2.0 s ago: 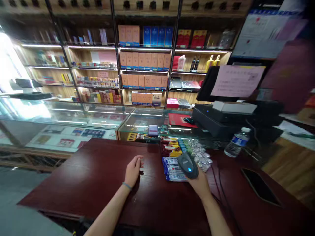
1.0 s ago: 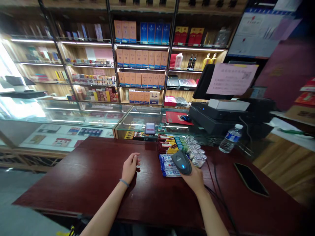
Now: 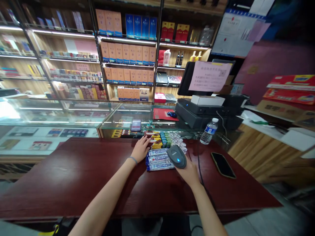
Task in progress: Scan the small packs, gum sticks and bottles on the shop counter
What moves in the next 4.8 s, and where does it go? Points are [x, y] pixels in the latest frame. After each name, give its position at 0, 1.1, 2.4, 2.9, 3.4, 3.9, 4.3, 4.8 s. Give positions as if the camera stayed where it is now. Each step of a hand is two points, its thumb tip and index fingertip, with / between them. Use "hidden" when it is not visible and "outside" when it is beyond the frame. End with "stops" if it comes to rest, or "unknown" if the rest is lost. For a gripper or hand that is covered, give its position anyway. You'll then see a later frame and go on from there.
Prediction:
gray handheld barcode scanner: [177, 157] [155, 154] [143, 160] [152, 152] [155, 156] [155, 156] stops
small red and yellow pack: [152, 134] [125, 147] [119, 142] [104, 142] [100, 145] [98, 141] stops
left hand: [148, 148]/[151, 139] [117, 148]/[119, 147] [112, 148]/[114, 146] [95, 145]/[99, 143] [89, 146]/[95, 143] [90, 144]/[95, 142] [93, 144]/[94, 139] [100, 148]/[102, 143]
right hand: [176, 163]/[176, 155] [155, 162]/[155, 151] [145, 166]/[144, 156] [150, 158]/[151, 148] [152, 161]/[154, 150] stops

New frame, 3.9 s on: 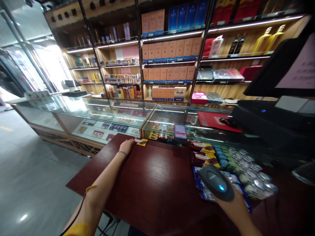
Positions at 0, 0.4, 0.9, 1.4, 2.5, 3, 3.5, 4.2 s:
gray handheld barcode scanner: [216, 182] [217, 184] [219, 182] [240, 182] [260, 199] [210, 175] [200, 185] [206, 184]
small red and yellow pack: hidden hidden hidden hidden [199, 153] [167, 151] [164, 150] [148, 138]
left hand: [133, 143]/[137, 142] [135, 144]/[136, 138] [141, 149]/[143, 144] [162, 151]/[165, 146] [193, 156]/[192, 151] [168, 156]/[165, 155] [165, 155]/[162, 151] [148, 143]/[146, 141]
right hand: [212, 188]/[215, 172] [212, 188]/[215, 174] [213, 187]/[217, 174] [233, 189]/[238, 175] [255, 208]/[259, 192] [211, 186]/[212, 170] [204, 196]/[202, 177] [209, 193]/[207, 178]

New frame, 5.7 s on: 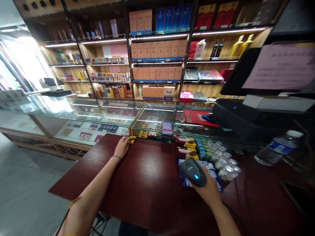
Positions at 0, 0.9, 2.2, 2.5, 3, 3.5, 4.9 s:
gray handheld barcode scanner: [193, 172] [227, 177] [183, 172] [182, 177] [186, 175] [190, 175] [195, 169]
small red and yellow pack: hidden [188, 146] [147, 144] [147, 144] [141, 141] [129, 139] [128, 139]
left hand: [129, 143]/[133, 138] [189, 158]/[193, 154] [147, 148]/[145, 150] [147, 148]/[147, 149] [139, 144]/[138, 144] [126, 141]/[129, 140] [143, 148]/[147, 143]
right hand: [193, 179]/[194, 165] [227, 187]/[229, 172] [186, 181]/[185, 167] [184, 183]/[182, 172] [188, 182]/[186, 167] [191, 181]/[191, 165] [194, 177]/[195, 164]

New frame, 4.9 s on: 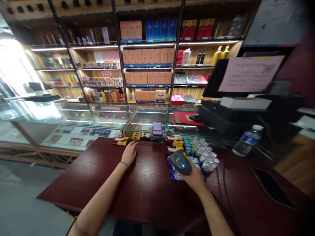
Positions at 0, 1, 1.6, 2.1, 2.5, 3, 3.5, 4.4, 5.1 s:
gray handheld barcode scanner: [181, 163] [208, 169] [189, 160] [166, 165] [166, 170] [170, 167] [175, 166] [175, 163] [203, 161]
small red and yellow pack: hidden [176, 147] [152, 142] [137, 144] [138, 143] [130, 135] [121, 140] stops
left hand: [135, 149]/[138, 143] [175, 154]/[177, 152] [151, 147]/[151, 145] [139, 148]/[137, 151] [139, 147]/[137, 149] [129, 139]/[128, 140] [116, 143]/[119, 142] [121, 143]/[124, 138] [175, 156]/[180, 152]
right hand: [180, 170]/[181, 159] [208, 178]/[208, 166] [187, 168]/[191, 158] [168, 172]/[167, 160] [168, 176]/[166, 169] [172, 173]/[170, 164] [175, 171]/[175, 160] [176, 168]/[176, 159] [203, 169]/[204, 159]

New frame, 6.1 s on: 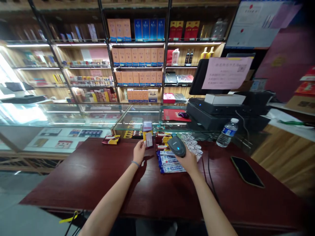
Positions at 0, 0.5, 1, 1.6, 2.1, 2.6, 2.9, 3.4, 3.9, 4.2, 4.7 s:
gray handheld barcode scanner: [177, 146] [160, 153] [158, 159] [159, 150] [153, 152] [154, 152] [163, 150] [182, 155] [180, 156] [176, 154] [158, 163]
small red and yellow pack: [148, 139] [131, 141] [130, 140] [117, 131] [112, 138] stops
small red and yellow pack: hidden hidden hidden hidden hidden hidden hidden [165, 147] [165, 147] [151, 144] [137, 145]
left hand: [146, 143]/[146, 141] [133, 145]/[132, 144] [133, 145]/[131, 143] [114, 136]/[114, 134] [108, 143]/[113, 140] [109, 142]/[113, 138] [129, 146]/[132, 140] [157, 150]/[163, 145] [158, 151]/[164, 148] [146, 147]/[147, 145] [135, 152]/[135, 151]
right hand: [176, 153]/[178, 146] [162, 160]/[162, 149] [160, 166]/[159, 157] [159, 156]/[160, 145] [155, 158]/[155, 147] [156, 158]/[155, 150] [163, 158]/[164, 148] [182, 163]/[185, 153] [181, 163]/[183, 156] [176, 161]/[179, 153] [159, 170]/[160, 160]

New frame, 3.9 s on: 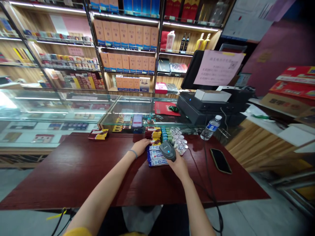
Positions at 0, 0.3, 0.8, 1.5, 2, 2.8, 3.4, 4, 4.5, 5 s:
gray handheld barcode scanner: [168, 151] [164, 150] [147, 158] [144, 164] [150, 158] [159, 154] [169, 154] [172, 156] [163, 159] [147, 167]
small red and yellow pack: [154, 142] [141, 140] [126, 142] [126, 143] [101, 136] [100, 132] stops
small red and yellow pack: hidden hidden hidden hidden hidden hidden [152, 141] [154, 143] [129, 140] [125, 138]
left hand: [148, 146]/[153, 143] [136, 143]/[137, 141] [125, 149]/[124, 147] [126, 149]/[125, 147] [101, 140]/[100, 140] [96, 137]/[99, 132] [136, 139]/[141, 136] [148, 145]/[151, 144] [127, 145]/[127, 144] [124, 146]/[124, 143]
right hand: [168, 158]/[170, 151] [164, 156]/[167, 148] [148, 165]/[149, 155] [147, 170]/[147, 161] [150, 164]/[151, 155] [156, 158]/[159, 150] [167, 160]/[170, 152] [172, 162]/[175, 152] [163, 164]/[164, 158] [150, 174]/[149, 163]

